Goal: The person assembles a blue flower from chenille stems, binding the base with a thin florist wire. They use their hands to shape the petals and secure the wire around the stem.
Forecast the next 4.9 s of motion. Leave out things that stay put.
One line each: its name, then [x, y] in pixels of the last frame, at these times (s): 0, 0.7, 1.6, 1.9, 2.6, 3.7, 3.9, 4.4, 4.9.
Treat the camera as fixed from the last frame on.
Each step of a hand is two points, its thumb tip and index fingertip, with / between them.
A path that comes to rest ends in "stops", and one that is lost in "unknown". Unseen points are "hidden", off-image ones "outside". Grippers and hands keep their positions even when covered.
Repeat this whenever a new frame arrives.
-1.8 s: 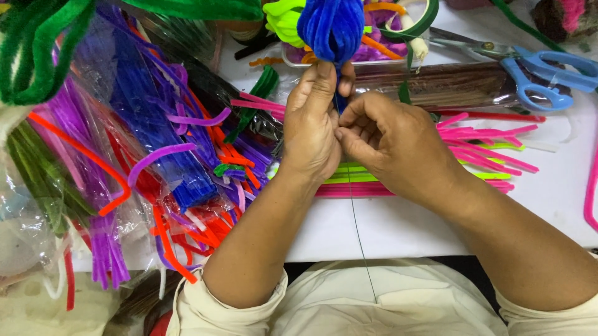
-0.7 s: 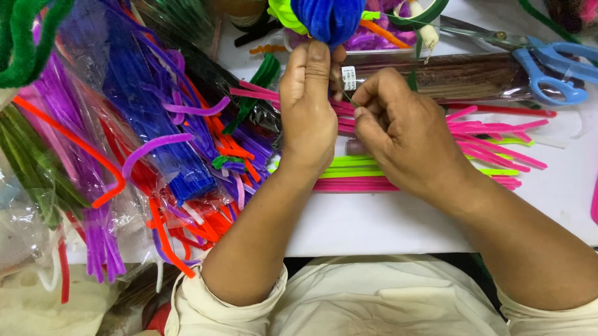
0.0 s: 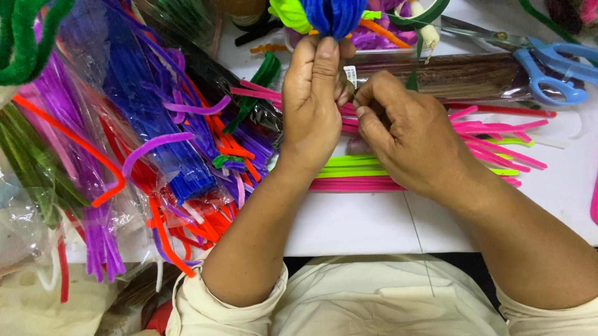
blue chenille flower: [332, 15] [319, 5] outside outside outside outside outside [344, 28] [360, 0]
thin green florist wire: [407, 205] [356, 93] [400, 62] [443, 28] [404, 101] [449, 28] [427, 56] [424, 110] [430, 59]
left hand: [328, 46]/[343, 62] [317, 50]/[344, 36] [340, 50]/[349, 28] [349, 49]/[360, 32] [349, 61]/[365, 33] [346, 46]/[336, 23] [347, 48]/[334, 31] [385, 80]/[366, 57] [387, 72]/[384, 55]
right hand: [365, 111]/[365, 110] [373, 102]/[364, 108] [409, 79]/[416, 77] [464, 43]/[467, 40] [424, 95]/[407, 105] [477, 28]/[466, 50] [448, 45]/[450, 58] [417, 70]/[406, 71] [448, 53]/[441, 49]

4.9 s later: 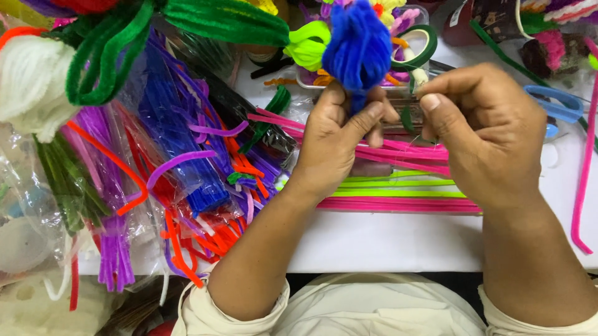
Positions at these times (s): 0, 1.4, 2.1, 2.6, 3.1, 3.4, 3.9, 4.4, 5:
blue chenille flower: [358, 50] [356, 64] [353, 61] [342, 57] [372, 64] [375, 65] [346, 60] [378, 72] [351, 69]
thin green florist wire: [416, 99] [388, 97] [387, 97] [384, 100] [398, 94] [394, 100] [380, 105] [393, 106] [374, 98]
left hand: [381, 107]/[378, 94] [371, 103]/[374, 88] [370, 102]/[378, 89] [359, 97]/[365, 84] [379, 108]/[388, 92] [381, 108]/[386, 99] [359, 97]/[368, 81] [381, 110]/[388, 98] [368, 102]/[374, 89]
right hand: [430, 94]/[425, 91] [396, 99]/[394, 95] [400, 99]/[399, 97] [396, 103]/[392, 94] [409, 95]/[411, 94] [405, 100]/[405, 103] [388, 106]/[389, 108] [399, 101]/[407, 110] [384, 118]/[374, 104]

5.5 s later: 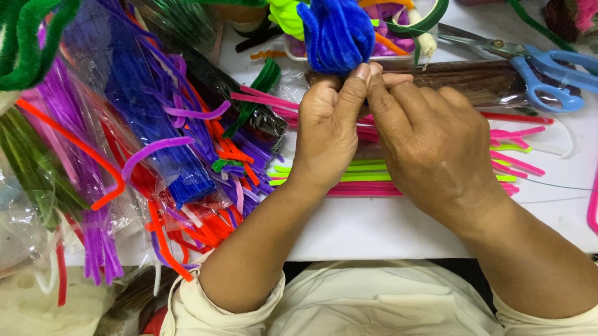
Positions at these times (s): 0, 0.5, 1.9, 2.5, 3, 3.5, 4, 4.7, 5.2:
blue chenille flower: [338, 37] [340, 38] [344, 38] [348, 36] [406, 32] [409, 35] [460, 153] [407, 55] [428, 65]
thin green florist wire: [370, 71] [372, 65] [383, 100] [386, 93] [392, 79] [380, 87] [422, 107] [390, 99] [377, 102]
left hand: [369, 69]/[400, 71] [368, 72]/[377, 64] [372, 80]/[359, 79] [380, 82]/[379, 72] [375, 91]/[385, 60] [367, 73]/[358, 82] [409, 140]/[397, 143] [362, 71]/[349, 79] [349, 87]/[334, 85]
right hand: [385, 100]/[369, 73] [388, 90]/[378, 82] [392, 119]/[392, 101] [405, 103]/[396, 106] [402, 72]/[406, 86] [398, 82]/[393, 92] [432, 85]/[436, 89] [412, 103]/[422, 118] [384, 115]/[381, 118]

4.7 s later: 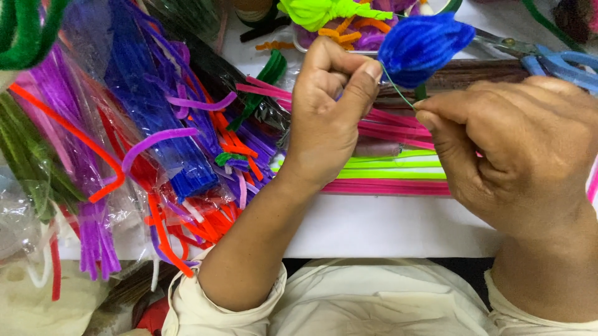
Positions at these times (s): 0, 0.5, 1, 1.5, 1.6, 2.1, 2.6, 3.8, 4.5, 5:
blue chenille flower: [420, 50] [448, 60] [440, 138] [440, 55] [425, 43] [467, 43] [415, 55] [307, 40] [329, 42] [358, 48]
thin green florist wire: [402, 95] [386, 98] [423, 110] [408, 88] [390, 95] [395, 94] hidden [374, 83] [393, 88] [408, 91]
left hand: [374, 65]/[360, 73] [363, 81]/[347, 78] [415, 130]/[402, 131] [391, 84]/[384, 82] [372, 82]/[361, 79] [379, 79]/[371, 75] [420, 101]/[407, 74] [357, 59]/[346, 41] [385, 82]/[371, 56] [385, 79]/[366, 55]
right hand: [425, 100]/[433, 116] [392, 111]/[389, 115] [425, 93]/[436, 100] [420, 101]/[423, 98] [402, 114]/[402, 109] [403, 104]/[420, 92] [418, 72]/[437, 57] [378, 88]/[388, 85] [397, 93]/[393, 100] [439, 77]/[431, 86]

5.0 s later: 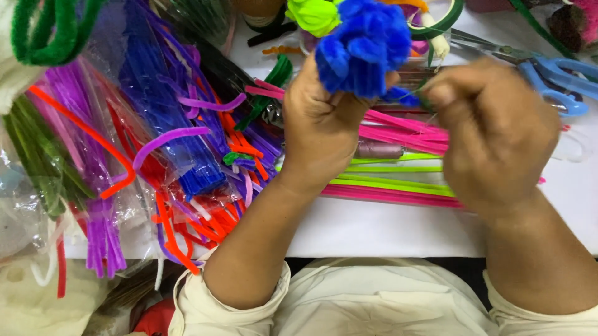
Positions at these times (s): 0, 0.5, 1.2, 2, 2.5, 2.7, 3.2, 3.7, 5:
blue chenille flower: [363, 51] [334, 42] [339, 33] [461, 36] [472, 39] [463, 35] [454, 36] [461, 39] [475, 89]
thin green florist wire: [409, 93] [383, 114] [384, 112] [370, 211] [322, 228] [334, 206] [366, 147] [403, 81] [423, 101]
left hand: [388, 82]/[370, 59] [372, 72]/[345, 56] [382, 71]/[374, 55] [421, 104]/[436, 88] [437, 108]/[446, 66] [408, 93]/[419, 72] [393, 89]/[390, 59] [398, 88]/[394, 58] [417, 114]/[424, 87]
right hand: [439, 80]/[431, 89] [384, 130]/[391, 144] [386, 107]/[389, 127] [431, 121]/[422, 67] [442, 104]/[421, 45] [441, 116]/outside [498, 83]/[529, 61] [460, 76]/[466, 77] [562, 46]/[466, 34]

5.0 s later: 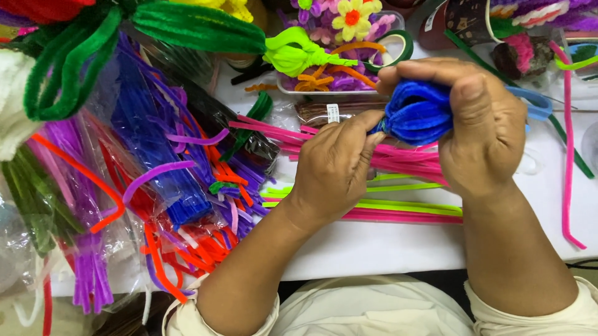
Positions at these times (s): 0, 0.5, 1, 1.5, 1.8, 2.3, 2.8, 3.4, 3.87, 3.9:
blue chenille flower: [419, 114] [432, 126] [435, 117] [434, 122] [439, 160] [393, 85] [320, 61] [287, 85] [305, 92] [307, 92]
thin green florist wire: [382, 125] [394, 134] [389, 133] hidden hidden hidden [356, 114] [348, 116] [366, 119] [367, 119]
left hand: [377, 136]/[381, 113] [390, 145]/[394, 131] [387, 142]/[396, 131] [388, 150]/[396, 146] [392, 172]/[379, 180] [380, 133]/[402, 119] [349, 107]/[360, 86] [336, 100]/[331, 93] [355, 108]/[349, 98] [357, 109]/[350, 100]
right hand: [467, 82]/[406, 71] [482, 75]/[434, 102] outside/[490, 50] [578, 96]/[459, 51] [508, 232]/[438, 108] [501, 84]/[460, 18] [355, 121]/[353, 119] [349, 124]/[354, 111] [371, 111]/[366, 122] [372, 112]/[366, 121]

